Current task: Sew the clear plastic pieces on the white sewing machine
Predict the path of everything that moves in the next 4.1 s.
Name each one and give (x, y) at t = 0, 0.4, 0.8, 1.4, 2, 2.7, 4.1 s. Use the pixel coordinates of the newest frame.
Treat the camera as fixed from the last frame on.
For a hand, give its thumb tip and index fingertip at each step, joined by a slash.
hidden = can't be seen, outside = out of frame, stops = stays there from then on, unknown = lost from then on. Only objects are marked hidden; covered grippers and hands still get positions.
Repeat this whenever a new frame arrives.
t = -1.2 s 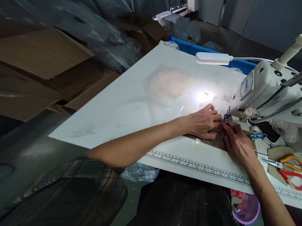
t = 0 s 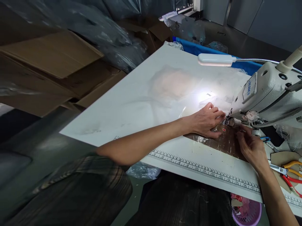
clear plastic piece: hidden hidden hidden hidden (179, 90) (205, 137) (209, 127)
left hand: (220, 133)/(222, 120) (219, 115)/(223, 106) (218, 106)/(226, 103) (181, 84)/(181, 83) (184, 90)/(182, 89) (208, 152)/(202, 149) (218, 109)/(216, 106)
right hand: (238, 132)/(238, 127) (237, 133)/(236, 127) (236, 135)/(232, 129) (233, 136)/(231, 130) (233, 136)/(230, 129) (233, 136)/(230, 128) (224, 134)/(224, 137)

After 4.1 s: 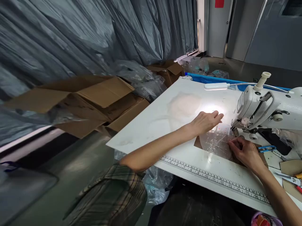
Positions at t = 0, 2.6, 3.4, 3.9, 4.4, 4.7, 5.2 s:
clear plastic piece: (216, 137) (220, 131) (222, 141) (223, 139) stops
left hand: (221, 120)/(220, 118) (216, 111)/(225, 112) (227, 140)/(230, 137) (226, 142)/(224, 143) stops

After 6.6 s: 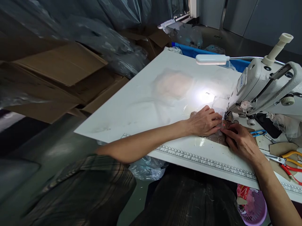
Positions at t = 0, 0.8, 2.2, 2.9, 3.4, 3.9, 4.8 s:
clear plastic piece: (218, 124) (217, 118) (218, 121) (219, 121) (218, 120) (218, 118) (218, 113)
left hand: (220, 127)/(220, 122) (220, 122)/(223, 120) (219, 125)/(219, 126) (219, 130)/(218, 130) (218, 131)/(218, 131) (217, 129)/(219, 126) (219, 128)/(221, 119)
right hand: (227, 135)/(220, 130) (226, 133)/(221, 125) (227, 131)/(222, 125) (228, 131)/(221, 125) (227, 131)/(221, 125) (226, 128)/(222, 122) (232, 124)/(227, 124)

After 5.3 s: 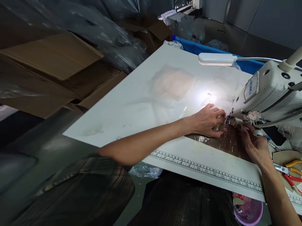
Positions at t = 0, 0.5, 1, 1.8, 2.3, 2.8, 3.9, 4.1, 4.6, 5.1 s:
clear plastic piece: (220, 115) (220, 113) (221, 116) (221, 117) (220, 119) (219, 123) (219, 126) (218, 128) (216, 123) (215, 123)
left hand: (222, 132)/(223, 120) (216, 125)/(222, 119) (202, 147)/(210, 135) (202, 157)/(202, 154) (216, 129)/(226, 113) (215, 131)/(222, 122) (221, 134)/(218, 136) (221, 135)/(219, 134) (217, 129)/(216, 129) (216, 130)/(216, 127)
right hand: (241, 128)/(239, 127) (245, 129)/(243, 129) (255, 144)/(250, 134) (218, 138)/(211, 133) (218, 130)/(219, 132) (233, 123)/(227, 129) (230, 146)/(231, 135) (224, 141)/(219, 141) (220, 149)/(218, 143) outside

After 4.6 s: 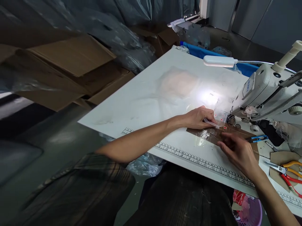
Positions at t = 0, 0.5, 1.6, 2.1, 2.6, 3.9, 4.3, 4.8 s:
clear plastic piece: (216, 121) (215, 121) (222, 109) (222, 109) (222, 109) (222, 109) (222, 109) hidden
clear plastic piece: hidden hidden hidden hidden (172, 85) (159, 114) (209, 136) (214, 131)
left hand: (216, 127)/(216, 127) (216, 127)/(216, 125) (237, 80)/(234, 80) (223, 100)/(220, 100) (175, 83)/(177, 78) (169, 98)/(166, 101) (232, 146)/(219, 144) (218, 115)/(219, 115)
right hand: (218, 144)/(217, 140) outside (222, 136)/(217, 133) (222, 136)/(216, 134) (222, 141)/(218, 137) (222, 140)/(216, 137) (214, 149)/(216, 124) unknown

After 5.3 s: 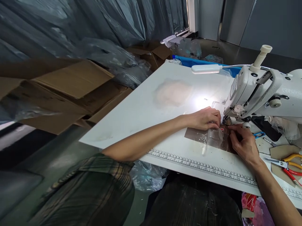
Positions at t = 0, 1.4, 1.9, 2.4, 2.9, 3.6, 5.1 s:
clear plastic piece: (215, 134) (214, 143) (213, 140) (213, 125) (216, 130) stops
left hand: (219, 127)/(218, 130) (215, 131)/(213, 134) (211, 131)/(210, 134) (220, 112)/(219, 110) (211, 137)/(209, 137) (213, 136)/(216, 137) (216, 138)/(215, 139)
right hand: (231, 131)/(226, 128) (227, 148)/(224, 147) (216, 138)/(216, 141) (221, 130)/(222, 127) (224, 130)/(219, 125) (225, 142)/(215, 141) (228, 134)/(220, 126)

